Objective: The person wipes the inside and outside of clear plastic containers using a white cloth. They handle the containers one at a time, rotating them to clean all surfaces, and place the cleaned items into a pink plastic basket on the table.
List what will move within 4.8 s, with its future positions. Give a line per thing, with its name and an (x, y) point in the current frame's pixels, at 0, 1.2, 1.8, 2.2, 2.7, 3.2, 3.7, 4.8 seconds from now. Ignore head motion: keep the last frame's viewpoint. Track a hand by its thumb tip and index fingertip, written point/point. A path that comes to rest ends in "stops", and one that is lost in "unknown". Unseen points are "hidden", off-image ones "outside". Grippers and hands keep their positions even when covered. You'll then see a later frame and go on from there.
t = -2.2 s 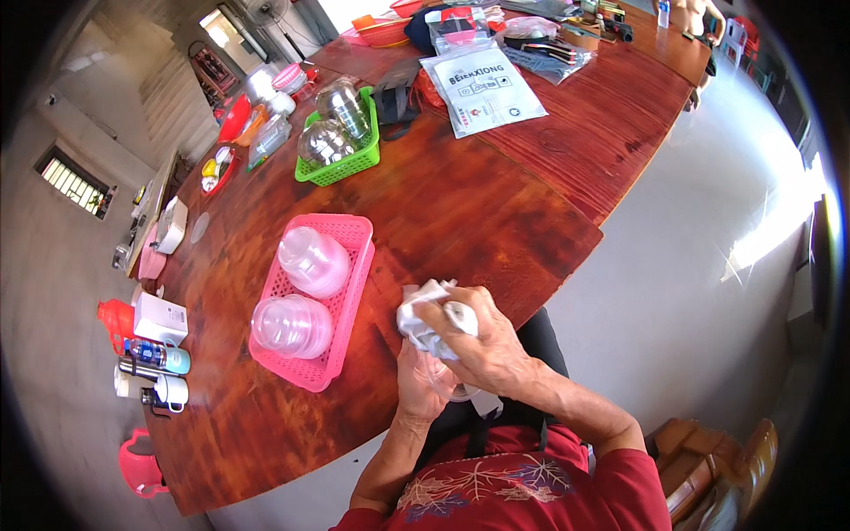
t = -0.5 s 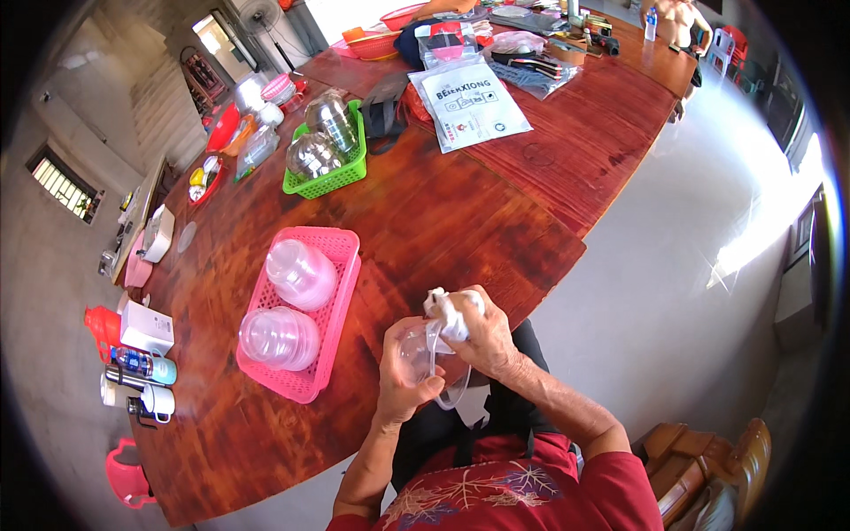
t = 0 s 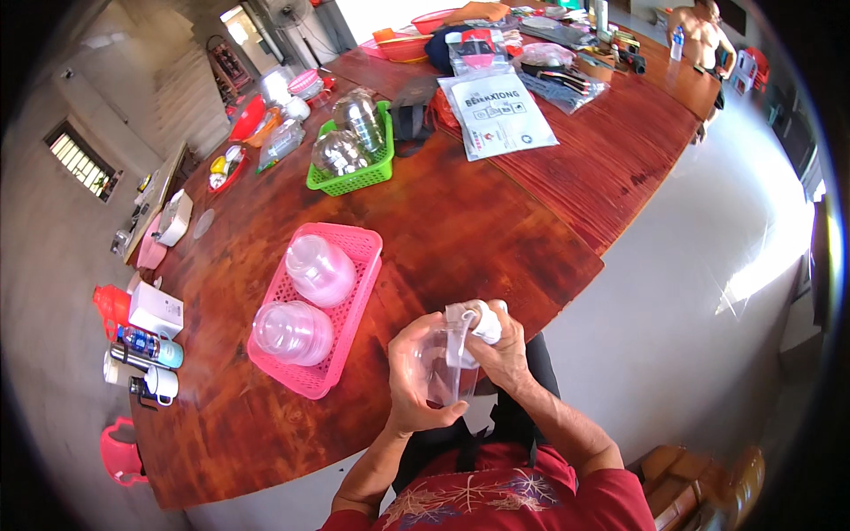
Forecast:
clear plastic container: (445, 360) (447, 366) (433, 359) (447, 371) (429, 360) (435, 371) (433, 377) (458, 341)
white cloth: (473, 331) (457, 322) (468, 331) (439, 376) (434, 352) (446, 425) (456, 362) (508, 326)
left hand: (472, 406)/(426, 324) (437, 371)/(433, 317) (416, 380)/(420, 321) (428, 393)/(434, 329) (414, 399)/(407, 328) (396, 401)/(410, 329) (426, 409)/(412, 335) (432, 367)/(372, 337)
right hand: (459, 335)/(465, 315) (461, 349)/(461, 298) (441, 373)/(432, 348) (439, 410)/(433, 401) (436, 383)/(427, 353) (462, 442)/(436, 423) (442, 400)/(437, 382) (499, 333)/(506, 311)

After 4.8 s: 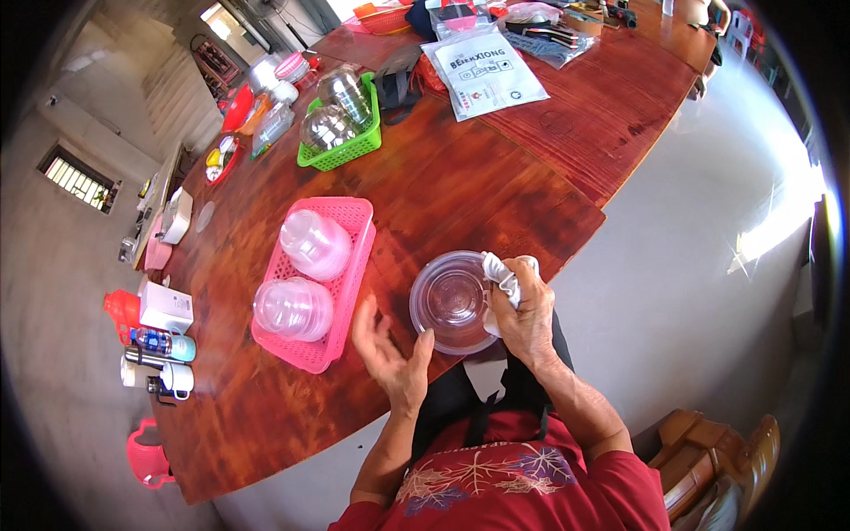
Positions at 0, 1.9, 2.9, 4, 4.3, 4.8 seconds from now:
clear plastic container: (454, 301) (440, 327) (430, 312) (430, 298) (429, 295) (413, 287)
white cloth: (505, 283) (442, 282) (464, 277) (472, 287) (435, 313) (428, 298)
left hand: (429, 330)/(365, 303) (463, 367)/(452, 353) (426, 339)/(429, 290) (383, 299)/(408, 283) (403, 303)/(433, 281) (358, 296)/(412, 265)
right hand: (497, 290)/(502, 266) (440, 279)/(429, 266) (463, 278)/(460, 256) (477, 284)/(474, 263) (431, 330)/(418, 312) (410, 326)/(392, 300)

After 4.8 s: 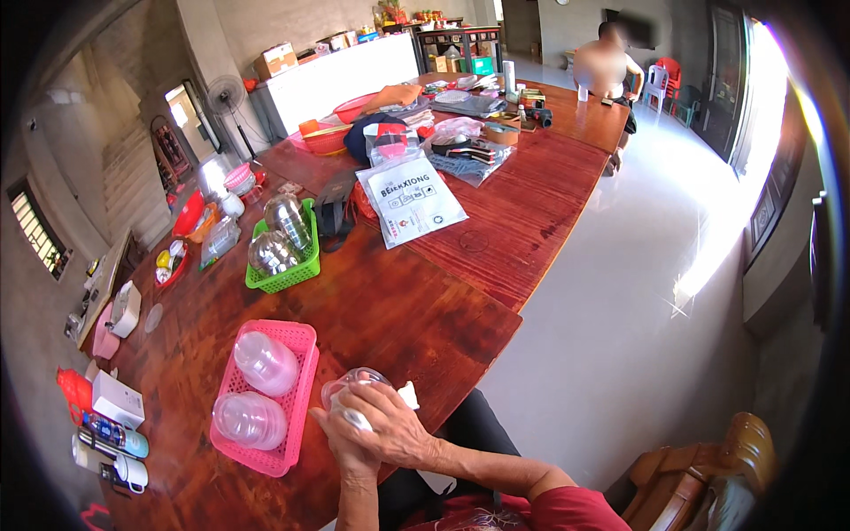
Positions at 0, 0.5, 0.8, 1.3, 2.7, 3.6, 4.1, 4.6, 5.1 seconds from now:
clear plastic container: (356, 401) (396, 420) (405, 418) (385, 436) (358, 408) (360, 406) (365, 408) (350, 401) (363, 391)
white cloth: (369, 409) (383, 393) (400, 393) (372, 428) (387, 416) (395, 409) (375, 383) (394, 402) (400, 402)
left hand: (310, 410)/(353, 383) (411, 445)/(413, 438) (421, 453)/(419, 437) (418, 456)/(395, 423) (346, 427)/(351, 393) (333, 413)/(360, 391) (357, 414)/(379, 399) (325, 412)/(341, 390) (328, 408)/(341, 379)
right hand: (357, 433)/(340, 413) (383, 396)/(365, 378) (401, 398)/(377, 378) (379, 435)/(353, 413) (373, 439)/(362, 426) (378, 435)/(360, 424) (373, 397)/(363, 373) (398, 424)/(382, 404) (402, 421)/(391, 403)

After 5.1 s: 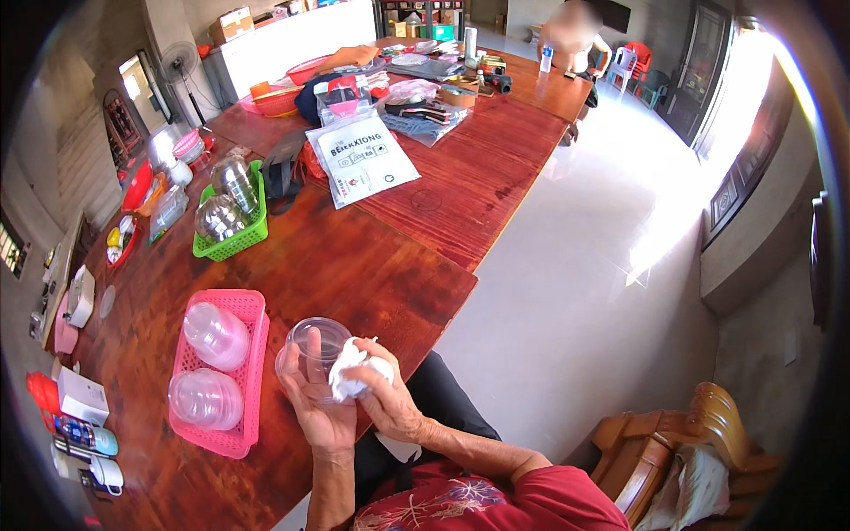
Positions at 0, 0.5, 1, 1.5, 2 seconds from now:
clear plastic container: (316, 358) (340, 377) (315, 361) (337, 378) (338, 368)
white cloth: (356, 369) (369, 340) (338, 372) (353, 341) (317, 404)
left hand: (282, 380)/(293, 347) (297, 384)/(314, 354) (282, 375)/(290, 346) (304, 380)/(324, 350) (308, 374)/(326, 351)
right hand: (359, 389)/(346, 371) (376, 343)/(363, 322) (345, 407)/(328, 388) (360, 351)/(344, 327) (333, 411)/(316, 392)

